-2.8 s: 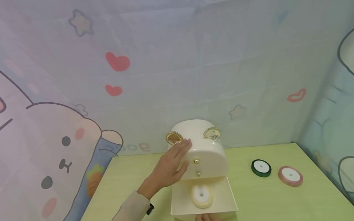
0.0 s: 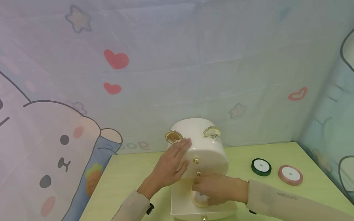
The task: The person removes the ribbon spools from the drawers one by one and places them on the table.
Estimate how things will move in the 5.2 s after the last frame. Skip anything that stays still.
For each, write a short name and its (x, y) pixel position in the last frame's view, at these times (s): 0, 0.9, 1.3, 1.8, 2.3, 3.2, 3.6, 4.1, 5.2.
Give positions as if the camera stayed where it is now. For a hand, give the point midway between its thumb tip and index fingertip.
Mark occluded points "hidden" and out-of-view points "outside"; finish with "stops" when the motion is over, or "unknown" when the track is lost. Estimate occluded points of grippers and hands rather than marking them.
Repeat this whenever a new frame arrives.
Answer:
cream ribbon spool: (200, 197) (199, 198) (199, 198) (199, 199) (199, 199) (199, 199) (200, 199) (206, 199) (222, 190)
right hand: (200, 192) (196, 196) (199, 197) (199, 196) (199, 197) (198, 197) (200, 197) (205, 197) (218, 189)

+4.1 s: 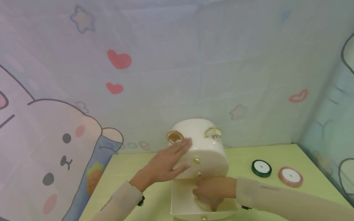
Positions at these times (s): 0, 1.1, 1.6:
cream ribbon spool: (206, 199) (222, 191) (240, 181)
right hand: (205, 198) (218, 189) (232, 180)

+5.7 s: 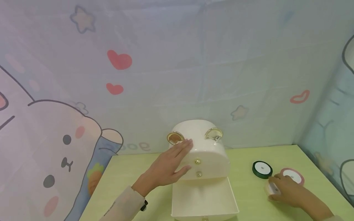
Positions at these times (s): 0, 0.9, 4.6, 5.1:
right hand: (262, 183) (246, 180) unknown

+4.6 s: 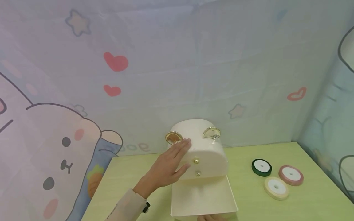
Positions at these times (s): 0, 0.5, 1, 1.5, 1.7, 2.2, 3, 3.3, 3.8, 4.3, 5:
white drawer with gold knob: hidden hidden (204, 197) (202, 193) (202, 192) (201, 189) (200, 187) stops

